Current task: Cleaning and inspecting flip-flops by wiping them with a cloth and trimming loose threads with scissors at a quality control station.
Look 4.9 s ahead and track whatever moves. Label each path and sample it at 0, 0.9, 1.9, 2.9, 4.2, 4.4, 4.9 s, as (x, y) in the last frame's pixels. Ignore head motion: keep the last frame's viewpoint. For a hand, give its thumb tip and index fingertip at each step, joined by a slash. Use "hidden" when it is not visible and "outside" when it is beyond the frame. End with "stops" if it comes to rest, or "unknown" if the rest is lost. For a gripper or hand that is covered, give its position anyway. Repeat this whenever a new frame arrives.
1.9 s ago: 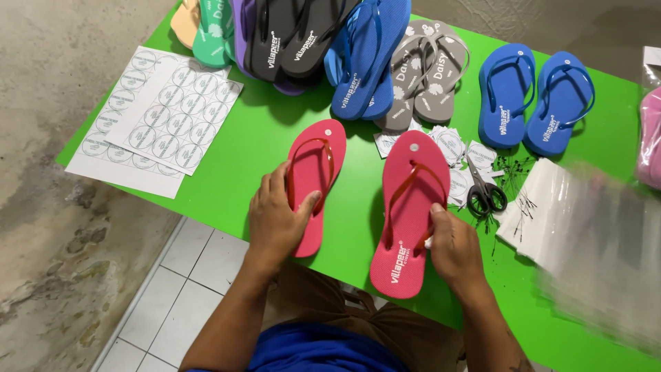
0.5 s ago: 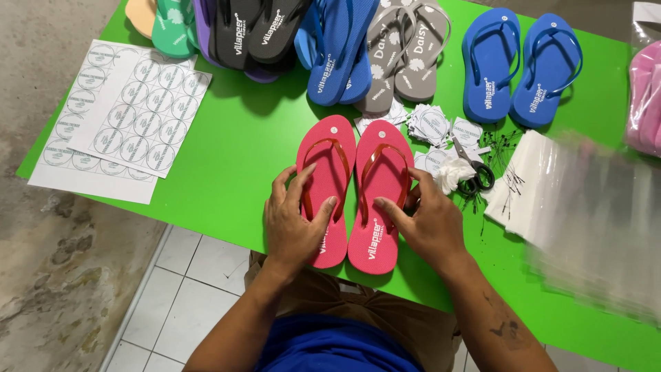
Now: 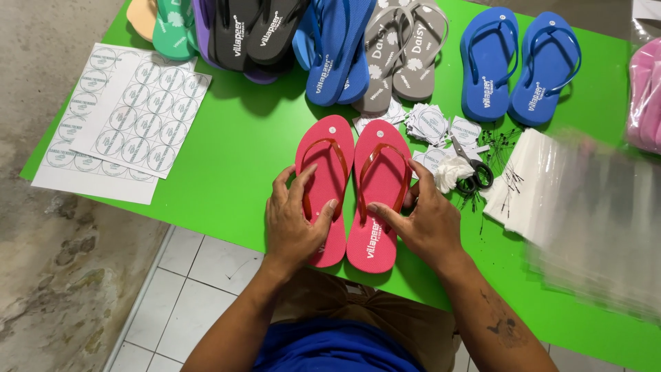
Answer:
thin black plastic tag fastener: hidden hidden hidden (535, 85) hidden hidden (359, 178)
left hand: (335, 203)/(313, 166) (337, 203)/(325, 182) (324, 196)/(315, 176) (323, 194)/(314, 177) (348, 188)/(343, 171) (349, 188)/(343, 171) (343, 176)/(339, 173)
right hand: (371, 209)/(409, 164) (378, 201)/(409, 160) (492, 134)/(501, 139) (552, 70)/(551, 77) (373, 176)/(369, 174) (375, 174)/(378, 171) (368, 176)/(374, 174)

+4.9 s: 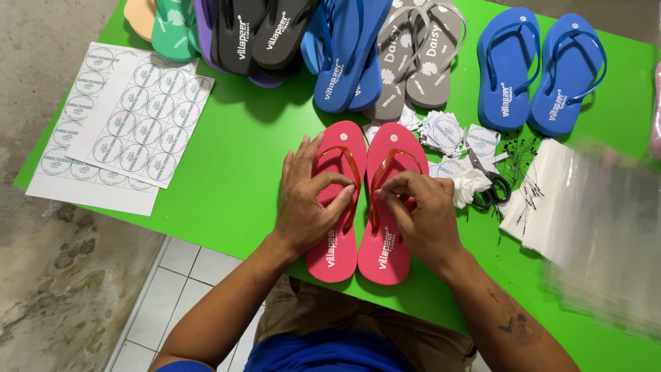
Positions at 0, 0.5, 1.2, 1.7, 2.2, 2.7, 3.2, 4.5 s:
thin black plastic tag fastener: (370, 191) (374, 182) (381, 173) (381, 178) stops
left hand: (352, 187)/(348, 183) (362, 177)/(357, 179) (374, 172)/(376, 168) (377, 174)/(377, 169) stops
right hand: (379, 189)/(385, 188) (385, 185)/(389, 176) (388, 179)/(392, 170) (384, 182)/(388, 177) stops

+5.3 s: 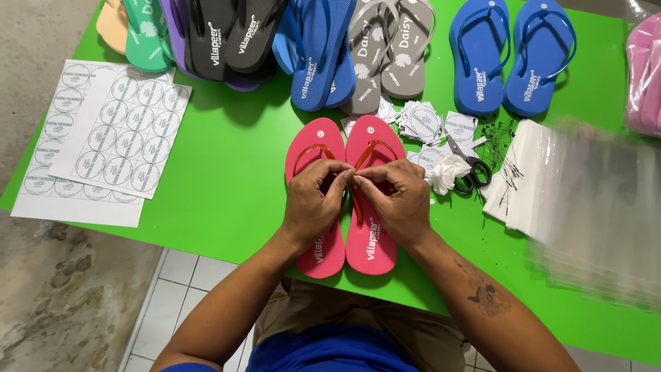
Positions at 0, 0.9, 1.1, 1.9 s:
red flip-flop (left foot): (317, 197) (316, 199) (316, 199) (382, 91)
red flip-flop (right foot): (373, 194) (373, 194) (373, 196) (444, 94)
left hand: (351, 170)/(352, 170) (362, 174)/(342, 145) (349, 180)/(352, 150) (419, 72)/(436, 54)
right hand: (359, 178)/(360, 172) (375, 169)/(379, 160) (405, 185)/(411, 174) (460, 255)/(462, 248)

